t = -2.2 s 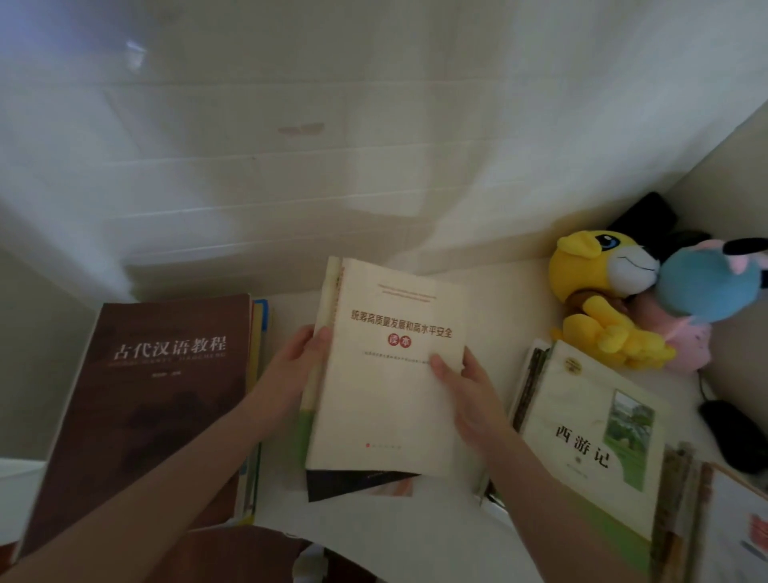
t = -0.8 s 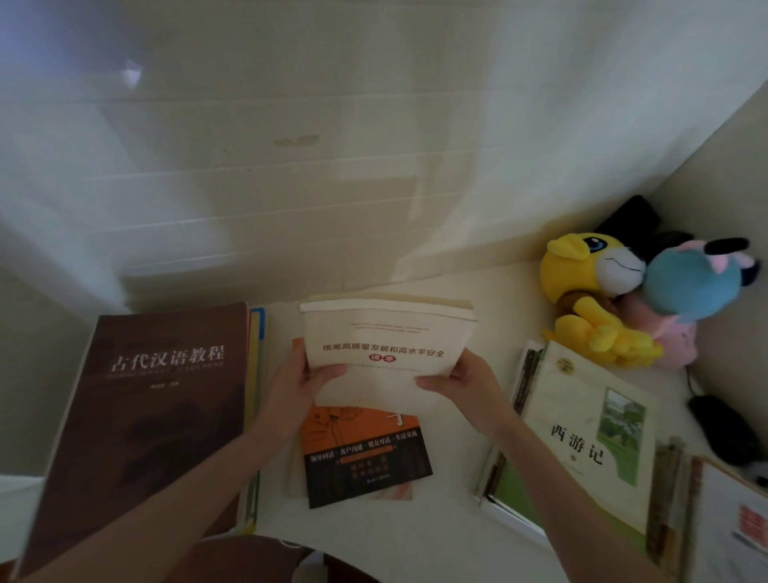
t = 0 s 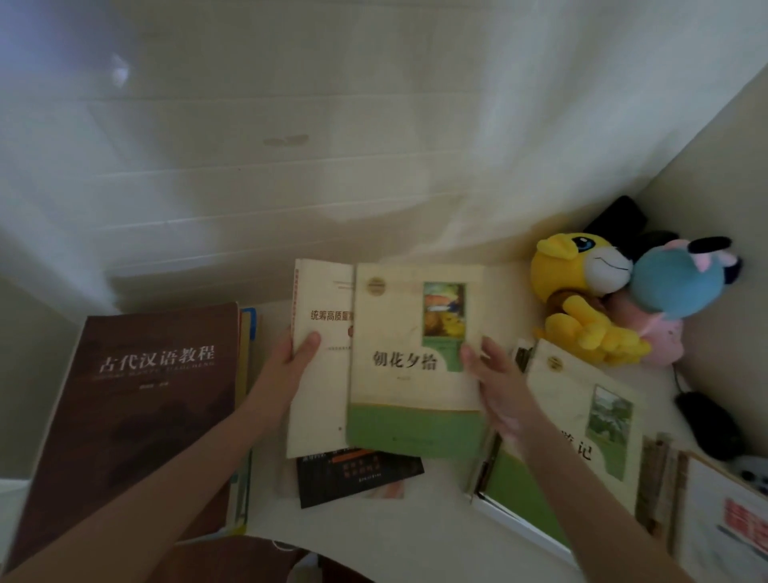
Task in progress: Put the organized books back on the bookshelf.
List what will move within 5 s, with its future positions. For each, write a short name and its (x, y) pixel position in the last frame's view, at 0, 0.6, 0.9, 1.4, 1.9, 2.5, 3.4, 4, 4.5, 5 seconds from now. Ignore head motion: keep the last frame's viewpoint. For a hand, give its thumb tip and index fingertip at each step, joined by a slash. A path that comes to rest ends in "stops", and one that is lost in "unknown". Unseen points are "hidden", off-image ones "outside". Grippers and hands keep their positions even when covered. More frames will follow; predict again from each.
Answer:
white book with red title: (326, 358) (349, 248) (371, 303) hidden hidden hidden hidden hidden hidden hidden
cream and green book (朝花夕拾): (416, 361) (366, 339) (367, 364) (330, 284) (275, 269) (306, 338) (253, 385) (227, 379) (214, 379) (219, 383)
orange and black book (回话高手): (358, 474) (358, 474) (358, 474) (358, 474) (326, 420) (407, 294) (291, 360) (274, 354) (248, 351) (237, 361)
yellow and white textbook (思想道德修养与法律基础): (386, 492) (386, 492) (386, 492) (386, 492) (386, 492) (386, 492) (386, 492) (356, 472) (388, 421) (452, 300)
left hand: (319, 337)/(326, 329) (354, 355)/(334, 317) (358, 374)/(338, 332) (314, 289)/(303, 263) (262, 263)/(236, 227) (290, 305)/(279, 284) (289, 328)/(288, 307) (271, 343)/(271, 301) (253, 341)/(259, 301) (259, 346)/(271, 304)
right hand: (463, 349)/(459, 341) (399, 338)/(401, 312) (395, 373)/(398, 343) (384, 408)/(413, 396) (396, 413)/(406, 404) (495, 326)/(487, 303) (396, 364)/(423, 323) (392, 414)/(396, 414) (412, 405)/(416, 385) (519, 313)/(495, 282)

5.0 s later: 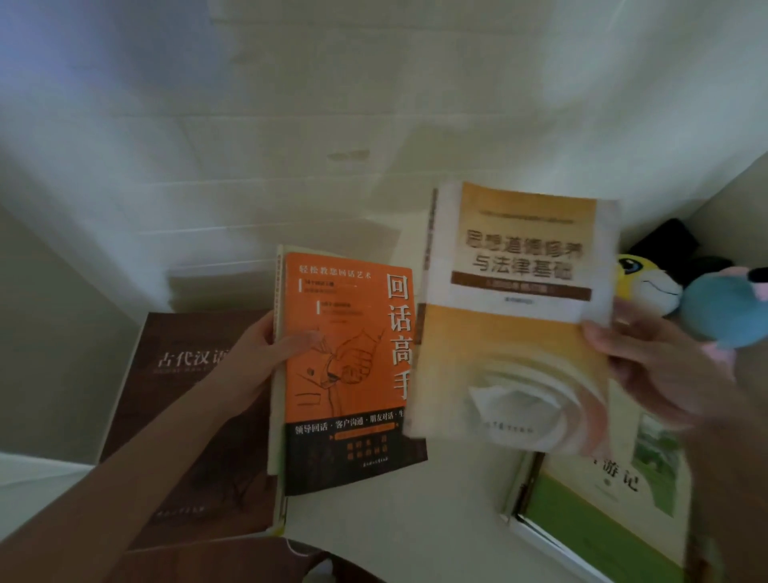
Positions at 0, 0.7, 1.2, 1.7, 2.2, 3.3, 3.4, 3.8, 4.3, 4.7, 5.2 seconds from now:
white book with red title: hidden hidden hidden (427, 314) (435, 343) hidden hidden hidden hidden hidden hidden
cream and green book (朝花夕拾): (277, 385) (292, 394) (367, 358) (427, 329) (435, 353) hidden hidden hidden hidden hidden hidden
orange and black book (回话高手): (353, 370) (305, 382) (320, 371) (423, 344) (434, 367) hidden hidden hidden hidden hidden hidden
yellow and white textbook (思想道德修养与法律基础): (516, 319) (390, 380) (399, 387) (420, 397) (431, 406) (397, 440) (404, 436) stops
left hand: (322, 352)/(323, 311) (331, 346)/(336, 320) (355, 349)/(359, 320) (376, 399)/(373, 346) (387, 421)/(371, 358) (387, 390)/(353, 350) (392, 397)/(366, 358) (425, 422)/(413, 377) (440, 433)/(433, 398) (443, 445)/(436, 400) (559, 471)/(551, 398)
right hand: (580, 336)/(550, 302) (440, 377)/(438, 338) (457, 379)/(426, 355) (464, 410)/(460, 366) (443, 421)/(444, 391) (441, 419)/(470, 392) (444, 434)/(460, 408) (483, 436)/(486, 416) (533, 445)/(532, 422) (636, 473)/(650, 451) (642, 504)/(686, 466)

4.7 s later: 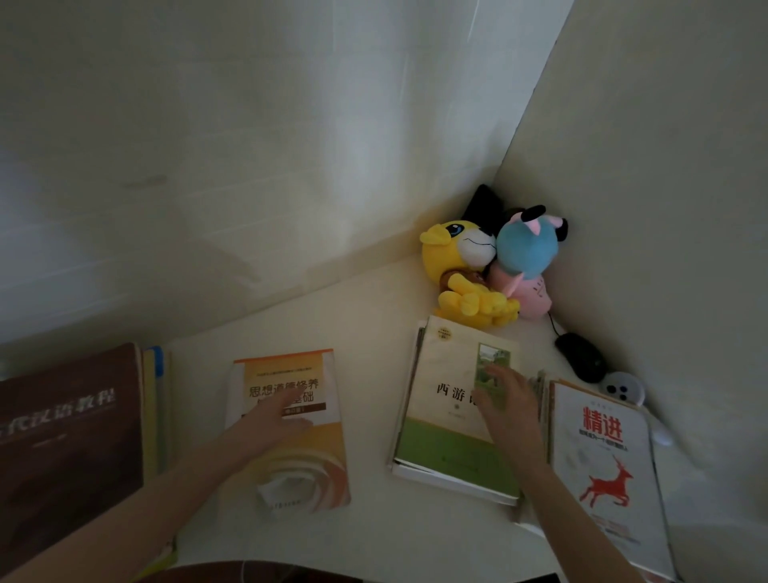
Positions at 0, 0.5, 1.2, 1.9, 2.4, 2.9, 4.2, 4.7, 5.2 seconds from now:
small book stack with red deer cover (精进): (606, 475) (606, 475) (604, 474) (654, 503) (692, 508) (700, 513) (520, 384) (514, 394) (342, 396)
left hand: (314, 421)/(308, 385) (404, 408)/(393, 351) (589, 489)/(577, 445) (579, 506)/(576, 435) (587, 505)/(586, 439) (661, 521)/(674, 457) (506, 404)/(479, 345) (494, 402)/(480, 358) (341, 373)/(324, 372)
right hand: (474, 391)/(483, 371) (477, 413)/(506, 373) (607, 475)/(637, 466) (660, 504)/(686, 503) (705, 515)/(707, 511) (692, 527)/(667, 519) (525, 403)/(545, 370) (510, 409)/(530, 379) (353, 394)/(359, 388)

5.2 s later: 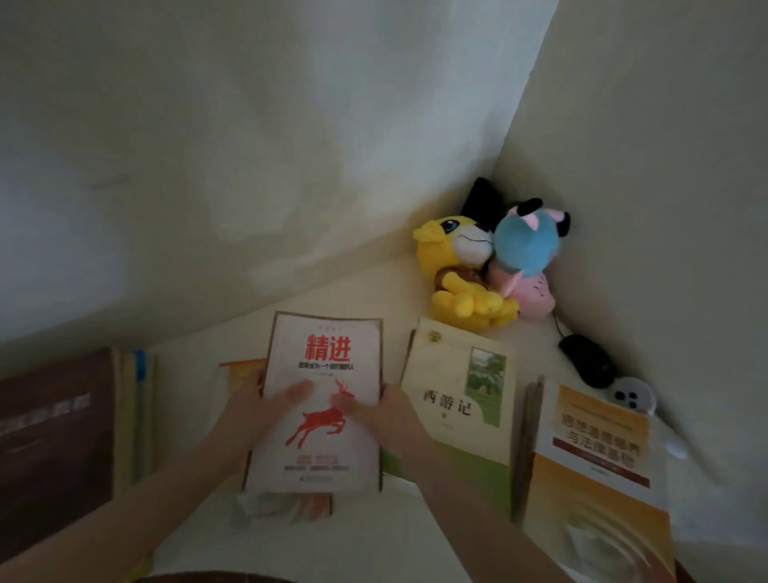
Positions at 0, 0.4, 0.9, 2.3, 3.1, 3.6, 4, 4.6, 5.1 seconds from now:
yellow and white textbook (思想道德修养与法律基础): (240, 415) (240, 415) (240, 415) (282, 362) (369, 288) (620, 358) (648, 396) (644, 397) (653, 401)
small book stack with red deer cover (精进): (319, 404) (254, 440) (252, 447) (262, 448) (350, 391) (643, 463) (678, 502) (662, 496) (669, 501)
left hand: (318, 380)/(302, 378) (250, 430)/(235, 437) (248, 442)/(205, 430) (263, 420)/(250, 423) (355, 339)/(327, 341) (594, 407)/(574, 402) (620, 442)/(595, 440) (614, 436)/(568, 424) (629, 430)/(579, 436)
right hand: (331, 402)/(339, 395) (269, 435)/(280, 430) (266, 441)/(305, 429) (272, 453)/(311, 442) (374, 395)/(370, 377) (629, 456)/(610, 439) (658, 494)/(637, 484) (639, 493)/(632, 483) (652, 488)/(659, 486)

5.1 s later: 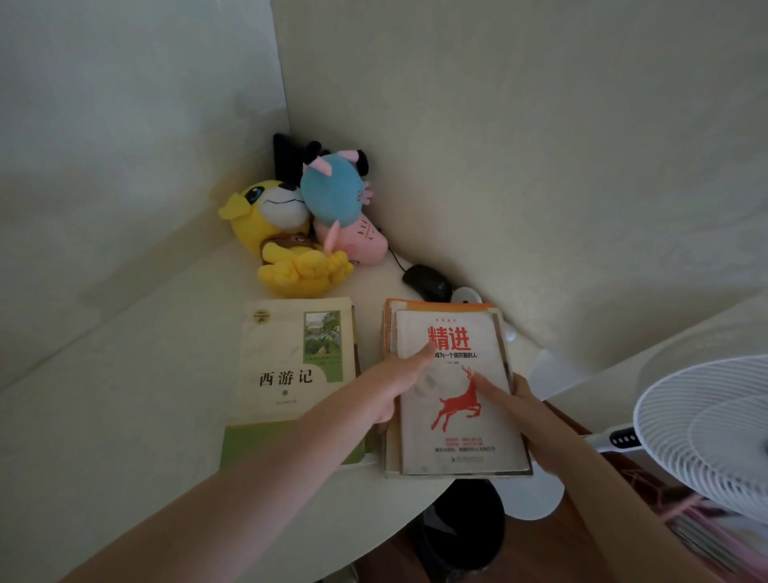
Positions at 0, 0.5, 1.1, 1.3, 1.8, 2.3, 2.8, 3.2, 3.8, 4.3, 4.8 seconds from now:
yellow and white textbook (思想道德修养与法律基础): (442, 307) (402, 308) (402, 308) (402, 308) (402, 308) (402, 308) (402, 308) (402, 308) hidden hidden hidden
small book stack with red deer cover (精进): (460, 391) (443, 386) (443, 386) (443, 386) (443, 386) (443, 386) (443, 386) (443, 386) hidden hidden hidden
left hand: (441, 338)/(417, 358) (395, 351)/(404, 380) (418, 366)/(405, 371) (452, 374)/(391, 355) (431, 471)/(405, 361) (457, 462)/(405, 344) (328, 410)/(300, 340) outside outside outside outside
right hand: (469, 380)/(483, 374) (482, 394)/(502, 376) (483, 377)/(509, 369) (479, 366)/(505, 345) (415, 303)/(420, 308) (413, 319)/(425, 292) (357, 412)/(367, 318) (53, 490)/(110, 368) outside outside outside

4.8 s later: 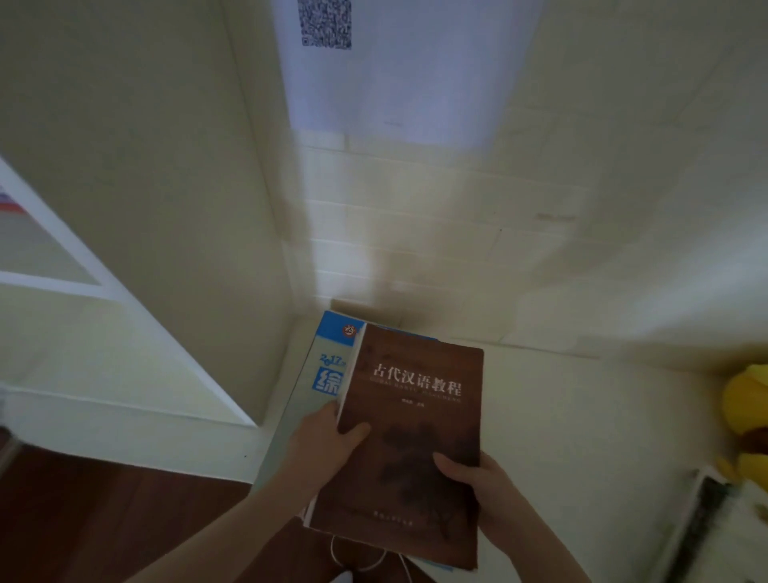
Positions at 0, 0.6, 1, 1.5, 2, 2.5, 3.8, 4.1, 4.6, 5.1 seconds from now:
book stack with brown cover (古代汉语教程): (406, 440) (510, 472) (544, 497) (542, 493) (541, 485) stops
book stack with blue and pale green cover (综合素质): (314, 391) (314, 391) (314, 391) (314, 391) (355, 423) (356, 423) (375, 382) stops
left hand: (366, 422)/(346, 408) (487, 458)/(438, 443) (509, 487)/(480, 474) (513, 467)/(481, 412) (324, 413)/(291, 406) (336, 397)/(326, 403) (321, 421)/(322, 386) (339, 419)/(335, 379) (345, 411)/(331, 385) (330, 421)/(306, 343)
right hand: (428, 468)/(426, 445) (528, 492)/(518, 483) (557, 515)/(552, 504) (548, 505)/(596, 445) (382, 432)/(406, 428) (376, 433)/(385, 425) (412, 432)/(421, 392) (408, 425)/(407, 400) (401, 427)/(410, 398) (473, 352)/(461, 301)

